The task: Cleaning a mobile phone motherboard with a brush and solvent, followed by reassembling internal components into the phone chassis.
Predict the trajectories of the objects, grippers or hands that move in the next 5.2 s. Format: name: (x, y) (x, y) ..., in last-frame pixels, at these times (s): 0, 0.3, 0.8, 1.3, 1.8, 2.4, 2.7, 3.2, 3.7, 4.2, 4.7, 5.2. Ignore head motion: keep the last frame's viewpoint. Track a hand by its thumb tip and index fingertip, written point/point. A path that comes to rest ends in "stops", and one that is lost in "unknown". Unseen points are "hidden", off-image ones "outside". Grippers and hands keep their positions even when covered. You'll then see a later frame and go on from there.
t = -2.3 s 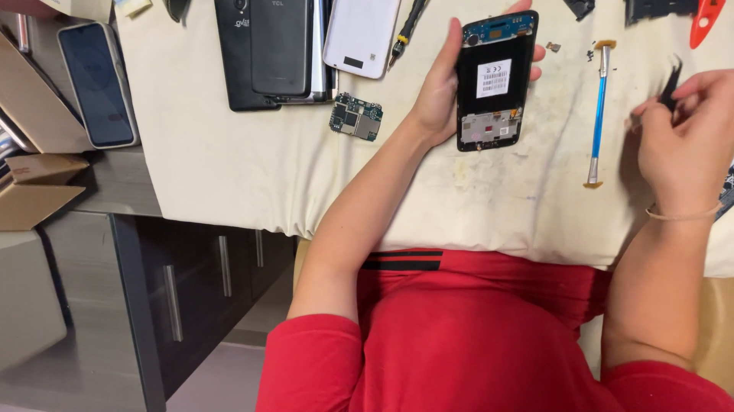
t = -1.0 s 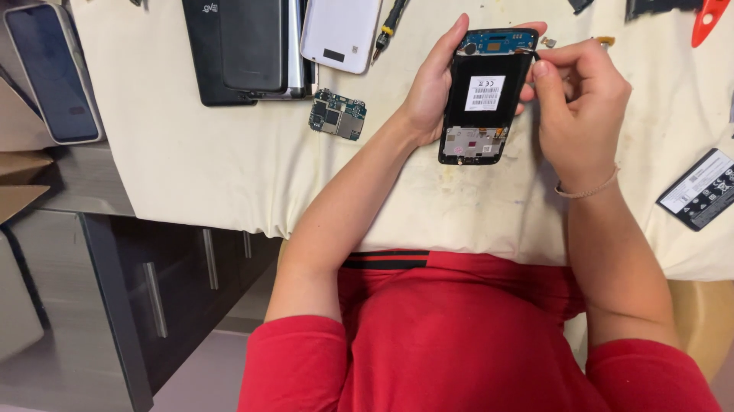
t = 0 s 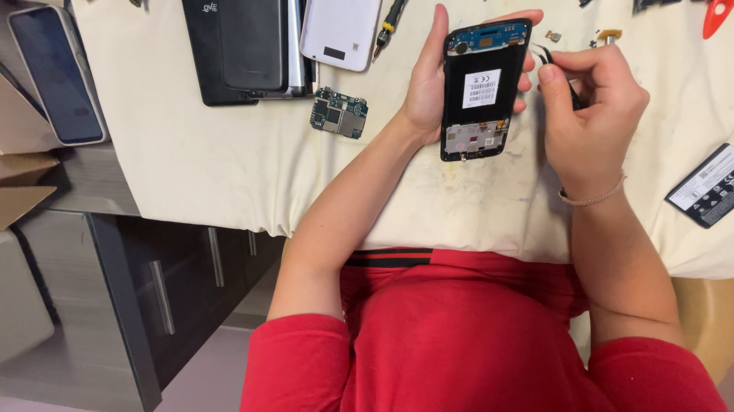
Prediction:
left hand: (438, 4)/(538, 14) (452, 6)/(542, 21) (457, 9)/(546, 23) (459, 9)/(547, 23) (463, 11)/(550, 26) (463, 15)/(548, 28) (463, 16)/(550, 29) (467, 16)/(552, 30) (467, 17)/(550, 31) (470, 17)/(553, 34) (466, 23)/(544, 40) (467, 17)/(550, 33)
right hand: (554, 65)/(558, 66) (548, 65)/(549, 65) (549, 63)/(547, 68) (549, 65)/(546, 68) (551, 61)/(548, 71) (553, 63)/(548, 77) (556, 63)/(550, 79) (553, 61)/(549, 78) (559, 69)/(554, 81) (551, 61)/(555, 77) (559, 67)/(559, 84) (553, 63)/(550, 78)

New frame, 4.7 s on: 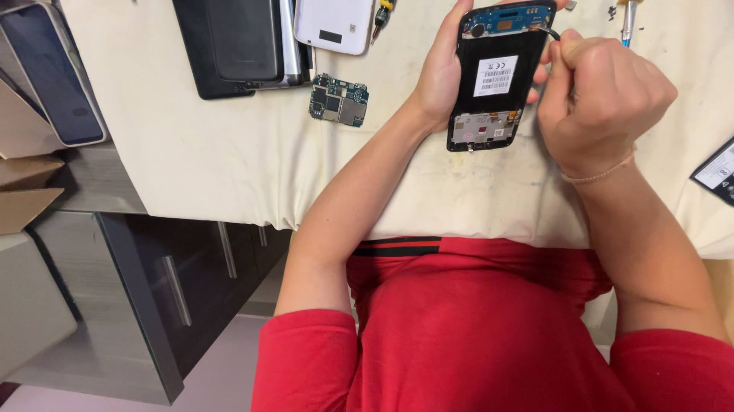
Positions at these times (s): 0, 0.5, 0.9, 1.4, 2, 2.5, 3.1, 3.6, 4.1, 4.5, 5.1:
opened black phone chassis: (497, 77) (495, 76) (492, 75) (490, 82) (485, 91) (488, 89) (478, 95) (477, 96) (478, 93) (478, 93) (483, 88)
black curved tweezers: (569, 48) (586, 69) (612, 63) (664, 87) (664, 87) (664, 87) (664, 87) (664, 87) (664, 87) (664, 87) (644, 58)
left hand: outside/(554, 10) outside/(561, 2) outside/(556, 0) (450, 12)/(529, 11) (447, 48)/(524, 30) (460, 26)/(534, 31) (462, 20)/(518, 47) (463, 20)/(516, 51) (463, 18)/(515, 49) (459, 3)/(533, 40) outside/(549, 34)
right hand: (571, 40)/(571, 59) (564, 35)/(561, 52) (595, 33)/(597, 36) (543, 24)/(540, 16) (515, 33)/(527, 39) (525, 23)/(543, 35) (524, 30)/(538, 38) (530, 32)/(538, 38) (529, 30)/(539, 36) (532, 44)/(551, 31) (550, 35)/outside

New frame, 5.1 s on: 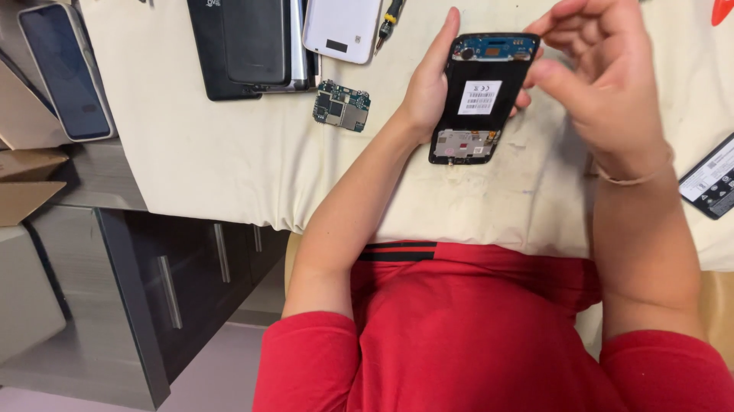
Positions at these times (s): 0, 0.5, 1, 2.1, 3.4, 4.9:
opened black phone chassis: (479, 98) (486, 78) (487, 84) (480, 81) (494, 103) (500, 108)
black curved tweezers: (625, 75) (622, 69) (651, 82) stops
blue double-ended brush: hidden (607, 98) (607, 98) (627, 84) (620, 85) (616, 92)
left hand: (448, 9)/(541, 52) (492, 30)/(522, 32) (497, 34)/(504, 53) (444, 14)/(509, 1) (440, 44)/(529, 23) (471, 29)/(559, 37)
right hand: (542, 52)/(578, 15) (610, 81)/(637, 86) (637, 82)/(666, 93) (614, 56)/(618, 62) (542, 55)/(514, 65) (562, 59)/(534, 68)

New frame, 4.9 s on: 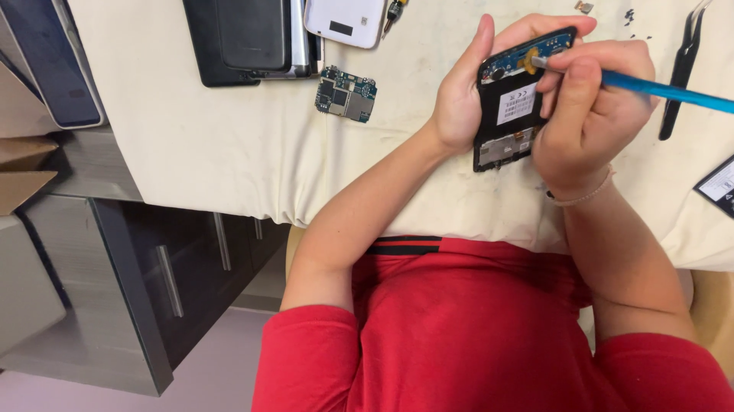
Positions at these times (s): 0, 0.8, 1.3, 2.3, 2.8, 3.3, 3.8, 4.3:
opened black phone chassis: (517, 102) (512, 95) (511, 91) (514, 96) (506, 95) (509, 89) (503, 92) (497, 85)
blue double-ended brush: (654, 89) (648, 109) (615, 131) (662, 115) (630, 117) (638, 129) (579, 143) (608, 128)
left hand: (490, 13)/(588, 24) (484, 6)/(580, 11) (482, 4)/(580, 10) (481, 2)/(583, 12) (471, 4)/(568, 13) outside/(568, 5) outside/(573, 13) outside
right hand: (593, 51)/(560, 59) (583, 63)/(549, 63) (564, 64)/(534, 57) (604, 54)/(570, 53) (560, 59)/(531, 58) (554, 75)/(525, 76) (518, 89)/(494, 93) (535, 86)/(506, 84)

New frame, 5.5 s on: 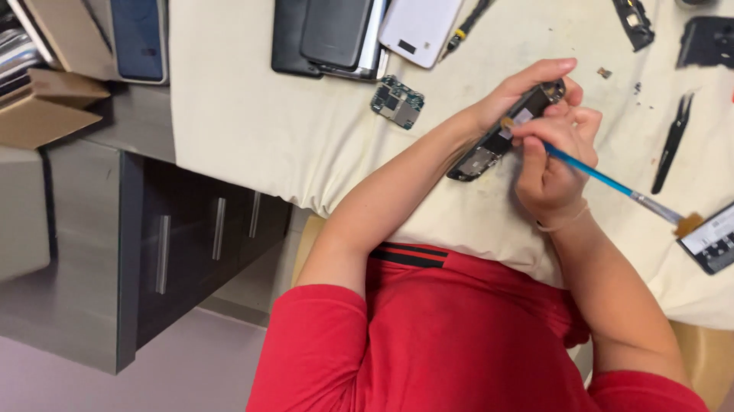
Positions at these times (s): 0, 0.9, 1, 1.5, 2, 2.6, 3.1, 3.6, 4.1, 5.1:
blue double-ended brush: (594, 174) (613, 161) (629, 158) (618, 164) (613, 174) (605, 175) (706, 135) (654, 172) (626, 189) (648, 125)
left hand: (571, 61)/(569, 104) (576, 63)/(545, 112) (581, 63)/(548, 113) (585, 65)/(564, 105) (587, 69)/(559, 101) (593, 73)/(559, 95) (553, 49)/(569, 92) (550, 45)/(578, 92) (541, 42)/(580, 75) (533, 124)/(542, 55)
right hand: (547, 126)/(522, 127) (550, 117)/(532, 112) (559, 116)/(539, 113) (527, 146)/(508, 146) (544, 129)/(526, 127) (538, 140)/(522, 140) (663, 103)/(638, 97) (585, 127)/(573, 120) (551, 153)/(540, 154) (609, 150)/(621, 193)

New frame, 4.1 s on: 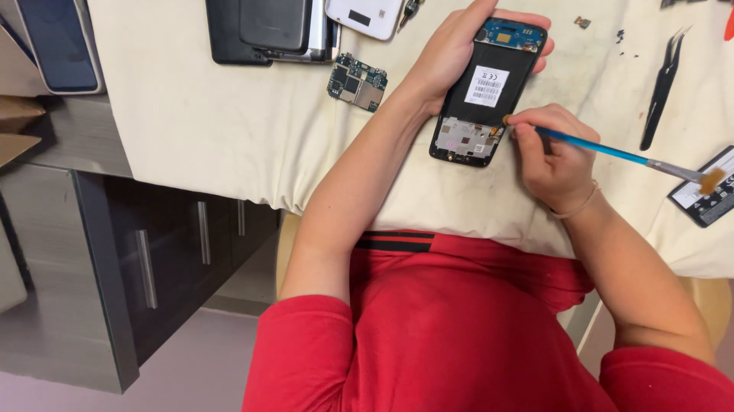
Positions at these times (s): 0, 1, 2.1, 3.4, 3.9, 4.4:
opened black phone chassis: (486, 92) (491, 104) (500, 85) hidden hidden (502, 70)
blue double-ended brush: (606, 150) (626, 74) (608, 103) (602, 113) (649, 116) (601, 155)
left hand: outside/(547, 28) (504, 87)/(505, 9) (504, 78)/(504, 9) unknown
right hand: (524, 119)/(513, 121) (587, 106)/(603, 151) (530, 126)/(536, 112) (580, 128)/(606, 144) (632, 119)/(627, 129) (536, 130)/(527, 126)

